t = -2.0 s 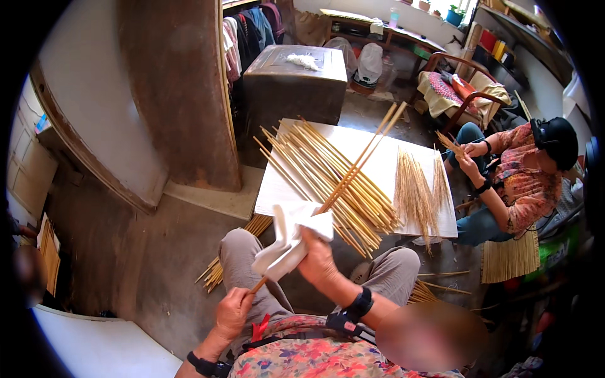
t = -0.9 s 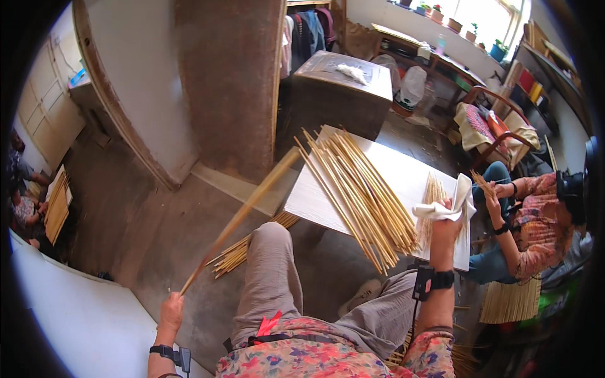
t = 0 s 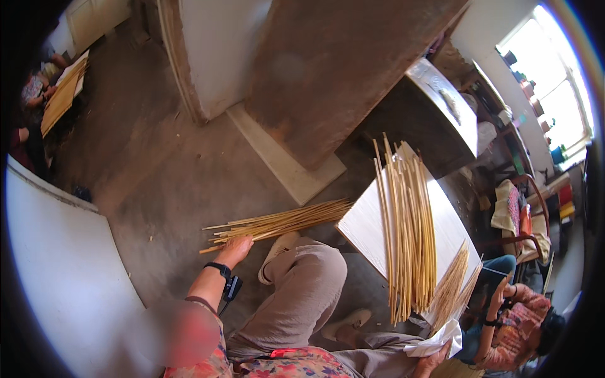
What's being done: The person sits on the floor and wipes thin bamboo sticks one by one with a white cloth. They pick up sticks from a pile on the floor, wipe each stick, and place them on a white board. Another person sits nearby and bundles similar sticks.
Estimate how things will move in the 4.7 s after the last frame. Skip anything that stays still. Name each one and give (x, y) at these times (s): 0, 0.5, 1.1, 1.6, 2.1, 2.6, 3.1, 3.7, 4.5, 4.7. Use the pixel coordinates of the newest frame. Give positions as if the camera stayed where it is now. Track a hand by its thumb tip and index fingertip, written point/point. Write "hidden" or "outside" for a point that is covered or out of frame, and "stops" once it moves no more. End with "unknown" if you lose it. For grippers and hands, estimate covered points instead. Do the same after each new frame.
white cloth: (439, 339) (440, 337) (436, 332) (430, 331) (429, 331) (429, 330) (427, 322) (375, 295) (375, 318) (380, 318)
pair of bamboo sticks, one snapped: hidden hidden hidden (391, 240) (379, 240) (373, 241) (373, 265) (382, 268) (381, 286) (377, 274)
left hand: (251, 243)/(248, 242) (242, 235)/(243, 235) (269, 220)/(269, 220) (372, 281)/(384, 272) (377, 271)/(381, 271) (368, 271)/(371, 270) (367, 290)/(378, 286) (331, 286)/(348, 273) (359, 302)/(373, 293) (359, 291)/(374, 282)
right hand: (452, 341)/(449, 332) (452, 336)/(450, 329) (446, 335)/(447, 326) (441, 337)/(443, 330) (438, 336)/(441, 330) (438, 336)/(441, 329) (436, 325)/(438, 317) (391, 297)/(389, 282) (395, 321)/(389, 305) (389, 327)/(385, 308)

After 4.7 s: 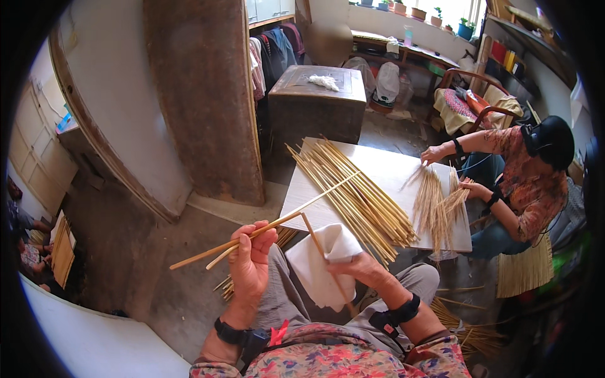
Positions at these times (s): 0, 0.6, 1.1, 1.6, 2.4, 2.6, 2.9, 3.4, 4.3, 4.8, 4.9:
white cloth: (321, 263) (333, 266) (332, 277) (341, 259) (319, 277) (343, 272) (351, 296) (439, 327) (382, 244) (325, 257) (317, 257)
pair of bamboo sticks, one snapped: (269, 227) (257, 248) (256, 250) (279, 246) (296, 247) (328, 247) (349, 274) (336, 278) (319, 262) (333, 258) (331, 259)
broken bamboo piece: hidden hidden hidden (325, 237) (300, 262) (367, 279) (376, 306) (438, 291) hidden hidden hidden
left hand: (242, 236)/(253, 228) (215, 227)/(232, 228) (236, 227)/(249, 232) (267, 234)/(282, 240) (299, 248)/(305, 244) (308, 255)/(312, 242) (333, 271)/(334, 272) (301, 241)/(306, 252) (295, 249)/(302, 254) (272, 251)/(274, 245) (255, 258)/(250, 248)
right hand: (330, 265)/(325, 254) (347, 268)/(331, 253) (346, 273)/(332, 263) (339, 263)/(343, 247) (320, 282)/(320, 266) (348, 279)/(350, 267) (357, 303)/(360, 289) (441, 332)/(444, 322) (381, 266)/(382, 247) (332, 267)/(329, 255) (330, 265)/(327, 255)

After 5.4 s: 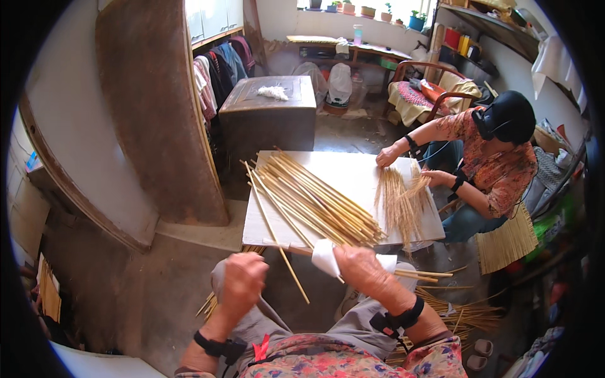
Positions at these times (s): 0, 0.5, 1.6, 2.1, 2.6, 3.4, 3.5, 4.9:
white cloth: (328, 258) (313, 289) (285, 253) (262, 260) (335, 206) (264, 262) (261, 263) (288, 243)
pair of bamboo sticks, one snapped: (348, 263) (376, 279) (273, 208) (282, 217) (222, 248) (288, 224) (282, 224) (241, 221)
left hand: (258, 274)/(261, 266) (290, 296)/(285, 292) (256, 268)/(263, 274) (263, 292)/(270, 295) (208, 330)/(214, 330) (255, 295)/(262, 303) (249, 294)/(257, 304) (232, 300)/(234, 300)
right hand: (341, 259)/(338, 254) (326, 291)/(325, 286) (281, 260)/(274, 254) (267, 252)/(266, 246) (356, 191)/(347, 184) (271, 256)/(269, 248) (267, 257)/(266, 248) (302, 235)/(296, 229)

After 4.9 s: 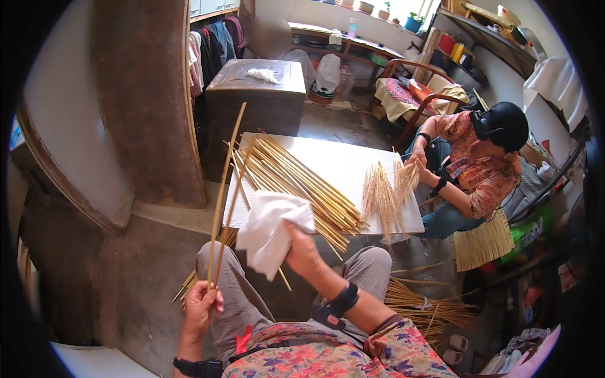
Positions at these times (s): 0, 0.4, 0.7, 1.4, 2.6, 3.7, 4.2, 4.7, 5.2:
white cloth: (272, 229) (248, 248) (243, 250) (256, 248) (376, 217) (390, 255) (376, 251) (372, 252) (376, 254)
pair of bamboo sticks, one snapped: (223, 203) (262, 198) (252, 207) (274, 210) (194, 264) (212, 254) hidden hidden hidden
left hand: (213, 289)/(215, 289) (254, 284)/(258, 284) (248, 285)/(255, 292) (250, 287)/(257, 290) (191, 315)/(189, 317) (201, 285)/(199, 283) (224, 226)/(227, 223) (262, 249)/(260, 253) (289, 243)/(290, 246)
right hand: (288, 220)/(281, 214) (256, 243)/(252, 238) (253, 244)/(249, 237) (263, 237)/(263, 230) (386, 209)/(379, 203) (399, 245)/(398, 240) (385, 244)/(388, 237) (382, 247)/(387, 239) (386, 250)/(392, 242)

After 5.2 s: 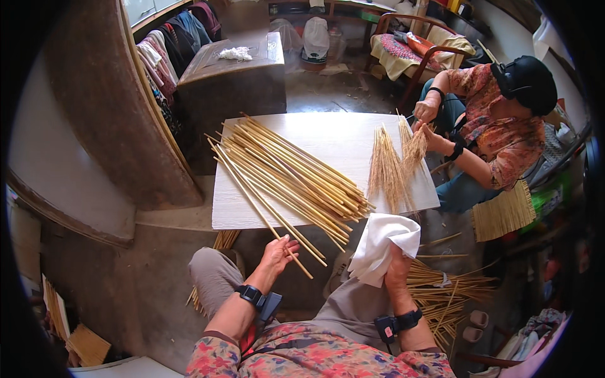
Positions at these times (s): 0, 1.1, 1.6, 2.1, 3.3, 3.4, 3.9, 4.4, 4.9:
white cloth: (383, 246) (378, 244) (379, 246) (378, 245) (380, 245) (380, 246) (377, 245) (277, 249) (251, 256)
pair of long bamboo sticks: (261, 206) (247, 185) (258, 186) (229, 189) (253, 174) (254, 173) (239, 178) (290, 183) (282, 181)
left hand: (287, 235)/(289, 238) (275, 222)/(280, 222) (279, 212)/(284, 212) (244, 228)/(249, 228) (271, 205)/(276, 205) (272, 203)/(277, 204) (256, 233)/(262, 234) (261, 275)/(271, 278) (259, 294)/(263, 295)
right hand: (394, 241)/(401, 230) (390, 242)/(398, 230) (390, 243)/(398, 230) (389, 242)/(396, 230) (388, 246)/(395, 235) (388, 246)/(395, 235) (387, 243)/(392, 231) (286, 252)/(278, 245) (256, 247)/(253, 237)

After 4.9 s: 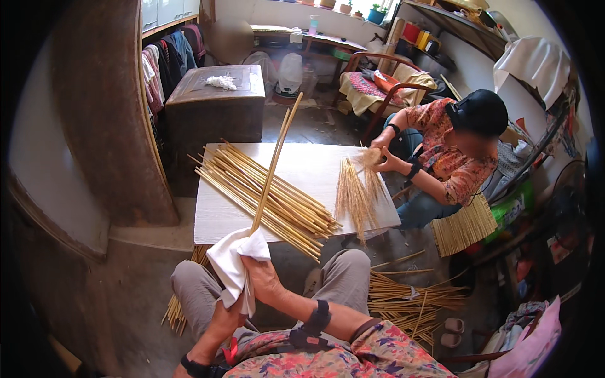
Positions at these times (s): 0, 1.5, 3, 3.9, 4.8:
white cloth: (235, 264) (246, 271) (258, 278) (249, 235) (241, 276)
pair of long bamboo sticks: (265, 197) (277, 196) (225, 244) (269, 206) (221, 204)
left hand: (243, 300)/(246, 301) (248, 306)/(249, 295) (229, 296)/(238, 300) (209, 324)/(208, 320) (207, 300)/(213, 308)
right hand: (241, 255)/(237, 247) (252, 264)/(247, 256) (266, 270)/(261, 266) (261, 223)/(259, 209) (249, 270)/(243, 264)

